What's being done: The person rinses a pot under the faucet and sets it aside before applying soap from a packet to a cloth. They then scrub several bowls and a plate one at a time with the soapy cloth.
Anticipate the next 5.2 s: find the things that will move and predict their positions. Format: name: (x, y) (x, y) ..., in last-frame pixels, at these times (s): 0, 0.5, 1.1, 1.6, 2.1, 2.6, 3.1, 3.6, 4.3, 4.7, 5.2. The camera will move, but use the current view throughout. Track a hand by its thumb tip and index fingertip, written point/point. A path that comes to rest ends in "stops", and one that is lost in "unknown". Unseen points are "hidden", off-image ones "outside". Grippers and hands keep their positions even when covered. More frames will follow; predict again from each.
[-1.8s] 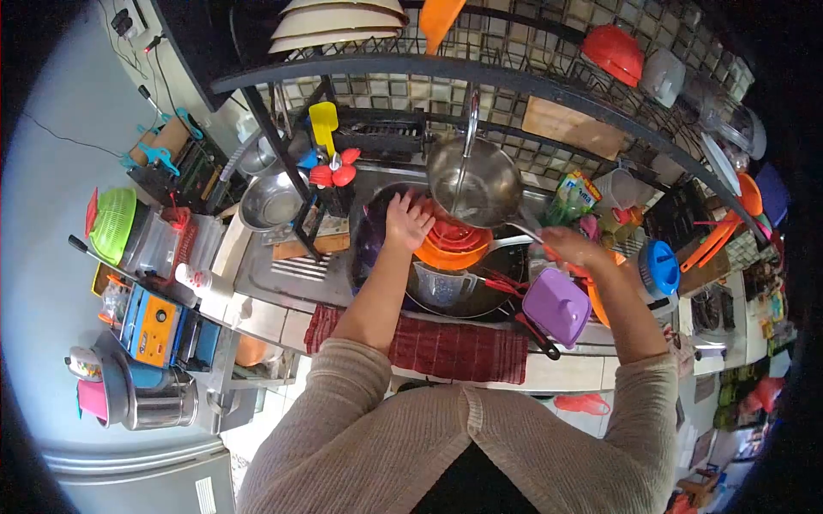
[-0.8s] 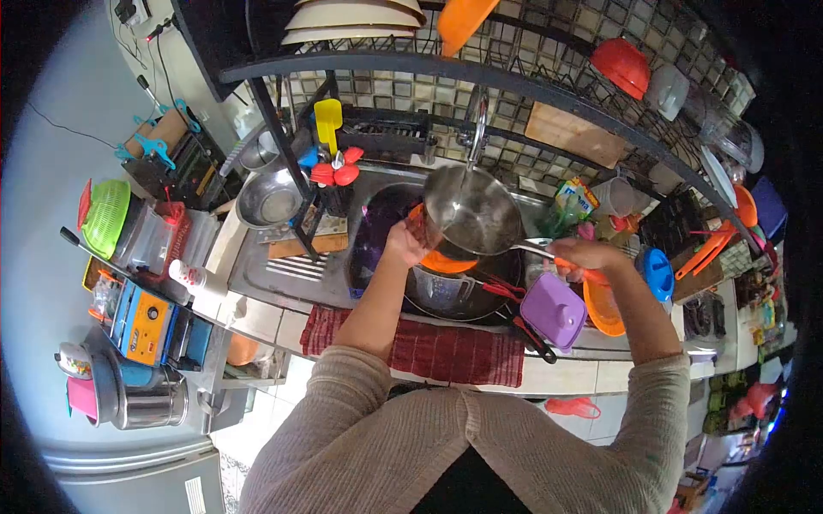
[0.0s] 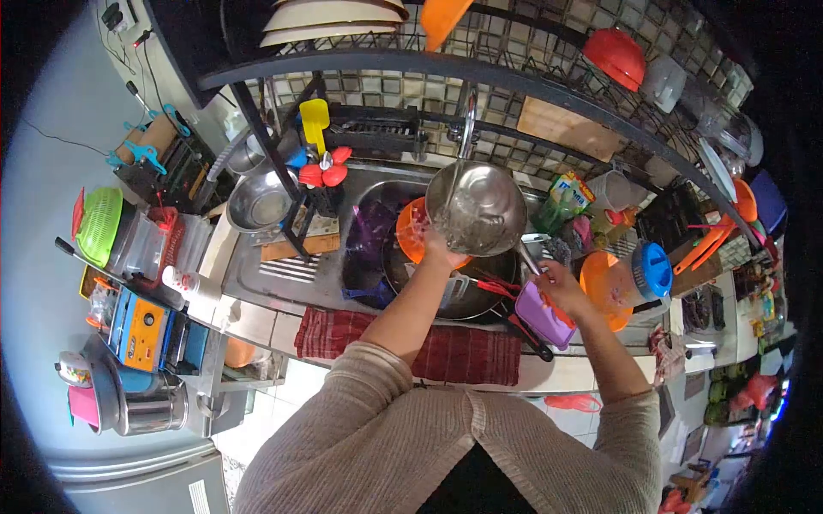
steel saucepan with orange handle: (477, 209) (500, 203) (410, 207) (387, 212) (439, 196) (482, 191) (414, 205) (393, 213) (378, 205) (430, 212) (508, 192)
left hand: (442, 211)/(463, 203) (448, 199)/(467, 194) (369, 217)/(383, 209) (349, 233)/(358, 219) (391, 207)/(402, 198) (416, 190)/(416, 202) (364, 201)/(376, 203) (384, 252)/(347, 233) (369, 254)/(325, 228) (407, 247)/(396, 227) (465, 190)/(460, 200)
right hand: (532, 281)/(532, 276) (548, 284)/(557, 269) (478, 209)/(477, 202) (436, 163)/(451, 183) (540, 254)/(547, 241) (553, 272)/(561, 262) (505, 242)/(506, 271) (467, 197)/(469, 198) (482, 201)/(480, 198) (535, 243)/(543, 249) (572, 286)/(564, 277)

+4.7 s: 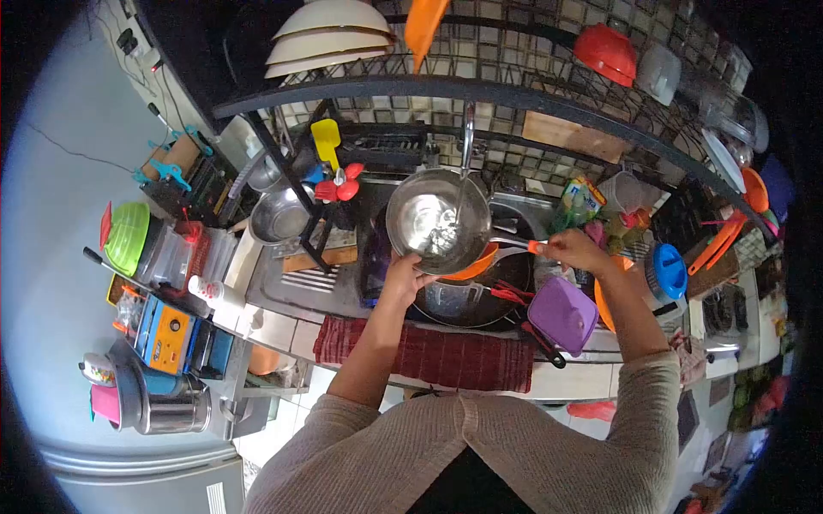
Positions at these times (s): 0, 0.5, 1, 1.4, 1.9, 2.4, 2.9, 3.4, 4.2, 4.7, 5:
steel saucepan with orange handle: (438, 222) (514, 200) (534, 179) (528, 195) (460, 214) (473, 235) (507, 233) (488, 224) (485, 202) (444, 236) (435, 230)
left hand: (418, 257)/(408, 238) (474, 200)/(471, 209) (523, 200)/(525, 190) (477, 189)/(490, 195) (376, 198)/(395, 196) (416, 193)/(425, 196) (475, 161)/(476, 149) (462, 159)/(468, 162) (440, 171)/(459, 179) (415, 244)/(403, 226) (411, 242)/(401, 234)
right hand: (541, 249)/(551, 255) (578, 290)/(572, 282) (586, 302)/(590, 282) (590, 294)/(577, 292) (552, 272)/(538, 280) (568, 297)/(557, 303) (562, 331)/(559, 318) (538, 334)/(541, 305) (521, 304)/(517, 293) (526, 275)/(528, 271) (429, 173)/(430, 177)

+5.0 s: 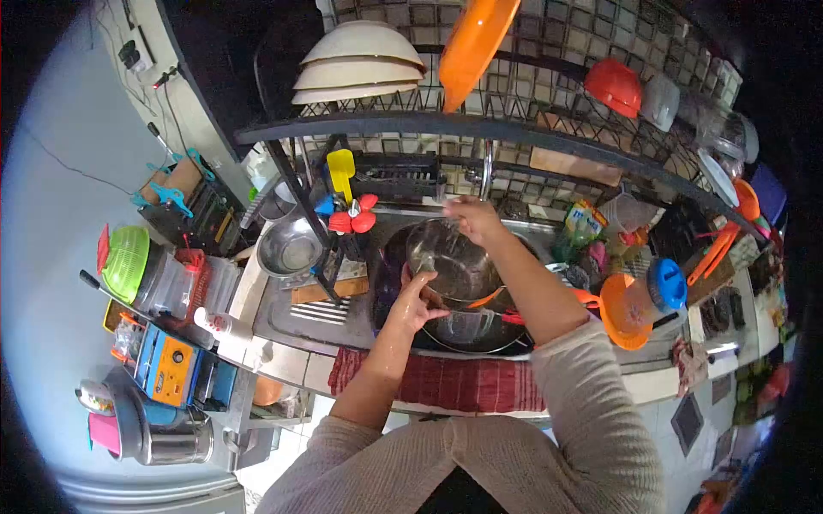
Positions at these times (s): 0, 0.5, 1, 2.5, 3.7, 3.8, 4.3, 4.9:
steel saucepan with orange handle: (453, 261) (496, 239) (546, 224) (523, 229) (549, 221) (550, 221) (476, 256) (482, 274)
left hand: (431, 274)/(417, 265) (466, 252)/(464, 246) (469, 232)/(465, 246) (489, 240)/(498, 243) (366, 284)/(372, 293) (365, 284)/(372, 293) (359, 283)/(365, 291) (341, 290)/(349, 300)
right hand: (446, 204)/(446, 208) (584, 288)/(566, 292) (588, 309)/(592, 285) (572, 299)/(558, 300) (574, 330)/(585, 301) (575, 330)/(587, 300) (550, 331)/(541, 323) (559, 331)/(546, 331)

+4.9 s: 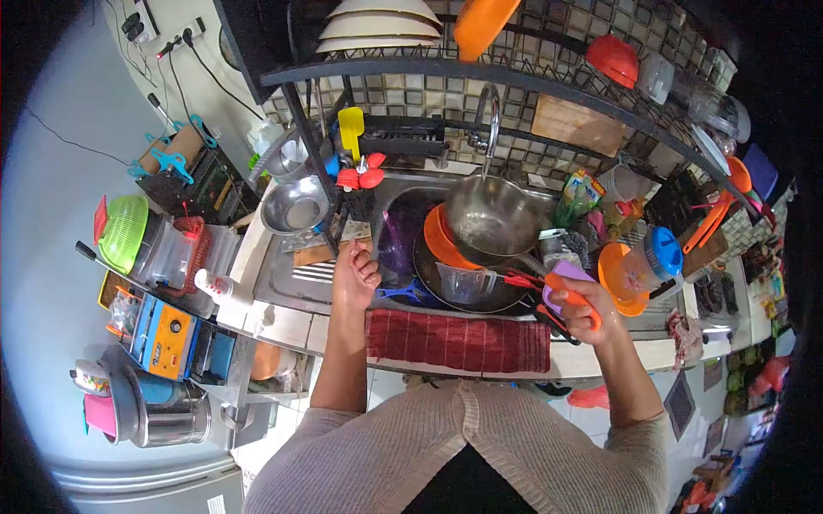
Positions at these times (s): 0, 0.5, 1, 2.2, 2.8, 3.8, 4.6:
steel saucepan with orange handle: (492, 221) (531, 198) (546, 200) (503, 198) (511, 210) (507, 202) (499, 198)
left hand: (351, 240)/(359, 250) (366, 239)/(376, 248) (421, 240)/(428, 242) (396, 243)/(401, 241) (414, 236)/(424, 233) (495, 156)/(496, 150) (494, 161)/(496, 158)
right hand: (568, 277)/(555, 277) (591, 271)/(580, 268) (576, 300)/(586, 267) (574, 257)/(568, 255) (580, 262)/(574, 261) (587, 276)/(563, 270) (574, 276)/(552, 261)

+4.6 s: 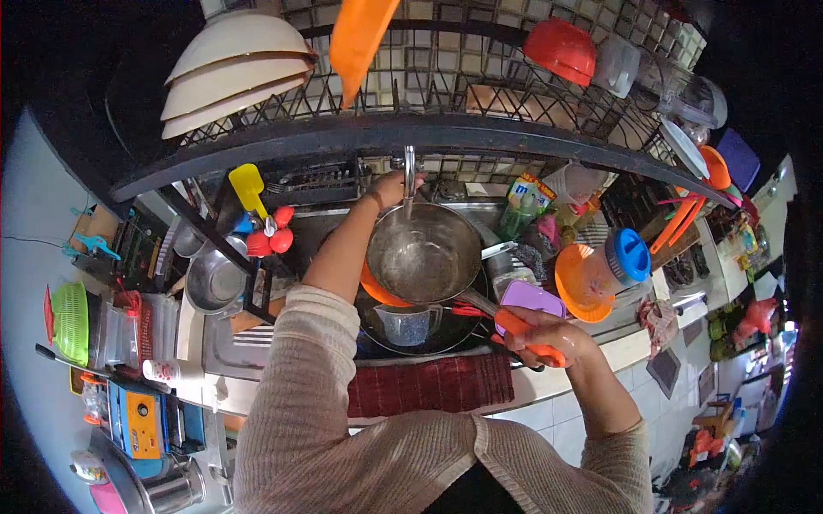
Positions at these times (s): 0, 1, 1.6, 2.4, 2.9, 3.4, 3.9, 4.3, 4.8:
steel saucepan with orange handle: (424, 253) (430, 265) (434, 271) (684, 346) (716, 282) (701, 258) (694, 255) stops
left hand: (422, 184)/(425, 179) (423, 156)/(421, 165) (418, 154)/(417, 143) (392, 216)/(391, 199) (390, 382)/(373, 364) (479, 429)/(450, 415) (513, 397)/(480, 384) (513, 402)/(485, 385) (479, 396)/(460, 379)
right hand: (522, 341)/(497, 315) (497, 371)/(485, 342) (491, 384)/(479, 349) (699, 428)/(692, 417) (722, 306)/(720, 307) (705, 269)/(704, 272) (698, 265)/(696, 268) (701, 267)/(695, 268) (693, 296)/(691, 300)

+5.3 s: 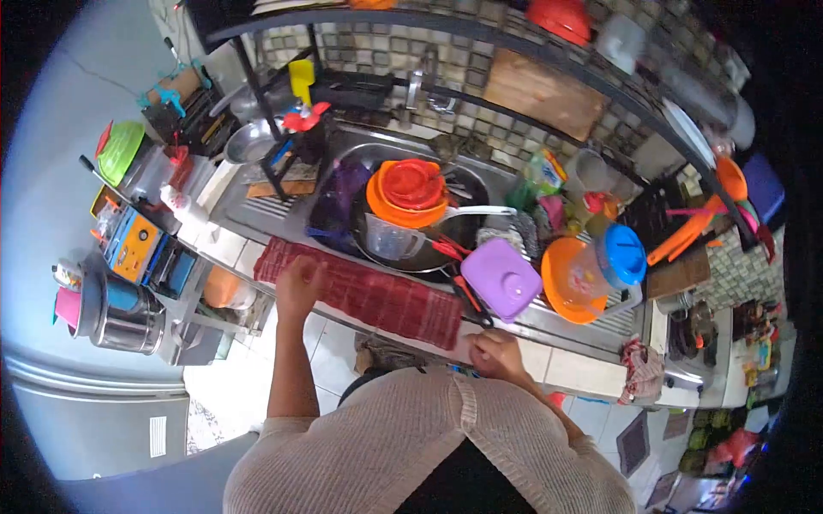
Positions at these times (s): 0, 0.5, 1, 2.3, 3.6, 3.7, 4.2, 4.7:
small red plastic bowl: (413, 182) (413, 182) (413, 182) (413, 182) (401, 181) (395, 174) (420, 170) (352, 197)
left hand: (319, 263)/(312, 262) (247, 248)/(246, 240) (240, 242)/(240, 237) (402, 241)/(409, 229) (373, 169)/(380, 169) (381, 152)/(389, 160) (425, 180)/(411, 140) (366, 188)/(356, 174)
right hand: (475, 347)/(471, 340) (412, 251)/(413, 239) (444, 79)/(447, 75) (403, 147)/(402, 148) (412, 164)/(411, 162) (412, 162)/(409, 158) (439, 103)/(441, 109) (491, 216)/(490, 213)

